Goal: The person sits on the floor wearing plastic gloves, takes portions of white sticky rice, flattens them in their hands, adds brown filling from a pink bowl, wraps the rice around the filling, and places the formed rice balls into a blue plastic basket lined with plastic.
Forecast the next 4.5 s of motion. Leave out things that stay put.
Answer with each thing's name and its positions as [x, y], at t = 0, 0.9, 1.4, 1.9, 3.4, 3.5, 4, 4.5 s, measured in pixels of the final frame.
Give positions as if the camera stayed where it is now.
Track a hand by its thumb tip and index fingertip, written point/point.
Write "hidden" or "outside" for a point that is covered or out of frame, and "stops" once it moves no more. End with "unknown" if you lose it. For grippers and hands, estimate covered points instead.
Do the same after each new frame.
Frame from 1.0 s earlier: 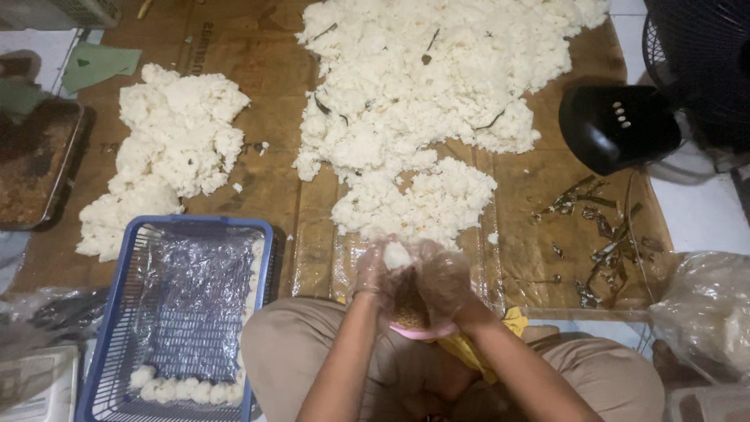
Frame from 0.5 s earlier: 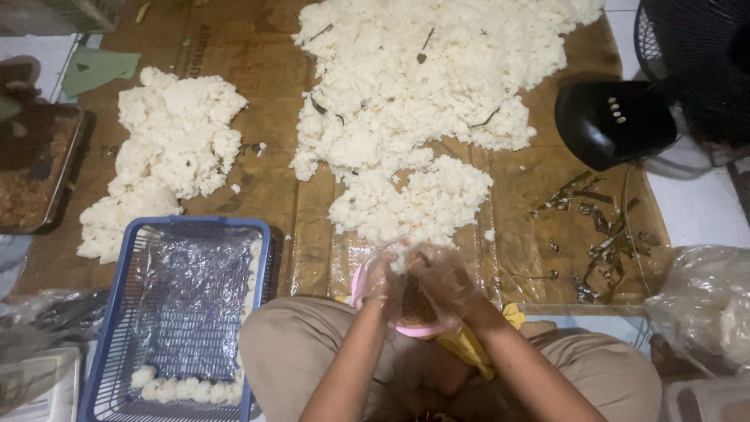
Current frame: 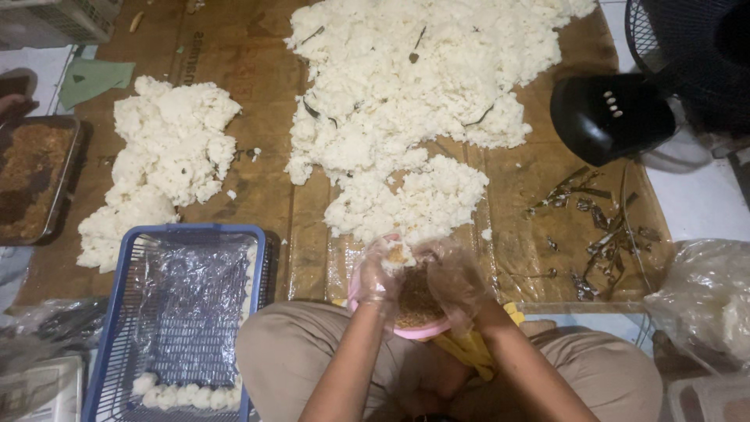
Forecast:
white sticky rice ball: [397, 254] [399, 250] hidden hidden hidden hidden [228, 378] [228, 378]
left hand: [383, 248]/[393, 235] [385, 239]/[403, 239] [402, 232]/[404, 238] [387, 238]/[384, 235] [242, 364]/[237, 364] [237, 351]/[229, 350] [376, 227]/[386, 220] [367, 232]/[395, 231]
right hand: [427, 260]/[417, 250] [392, 247]/[390, 231] [406, 257]/[403, 243] [445, 216]/[444, 206] [447, 217]/[447, 213] [448, 219]/[450, 216] [446, 216]/[454, 206] [389, 255]/[390, 239]

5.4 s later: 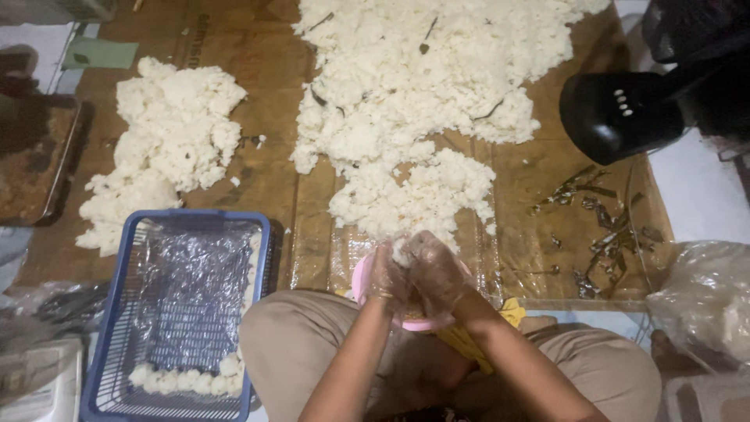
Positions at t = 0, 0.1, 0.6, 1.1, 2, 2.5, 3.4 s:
left hand: [383, 243]/[404, 240] [382, 240]/[405, 236] [390, 244]/[400, 250] [377, 242]/[393, 234] [388, 237]/[415, 244] [381, 233]/[399, 237] [383, 215]/[387, 221]
right hand: [408, 249]/[405, 252] [416, 246]/[410, 247] [427, 283]/[417, 269] [427, 263]/[419, 263] [405, 272]/[399, 255] [399, 252]/[400, 231] [438, 221]/[440, 212]

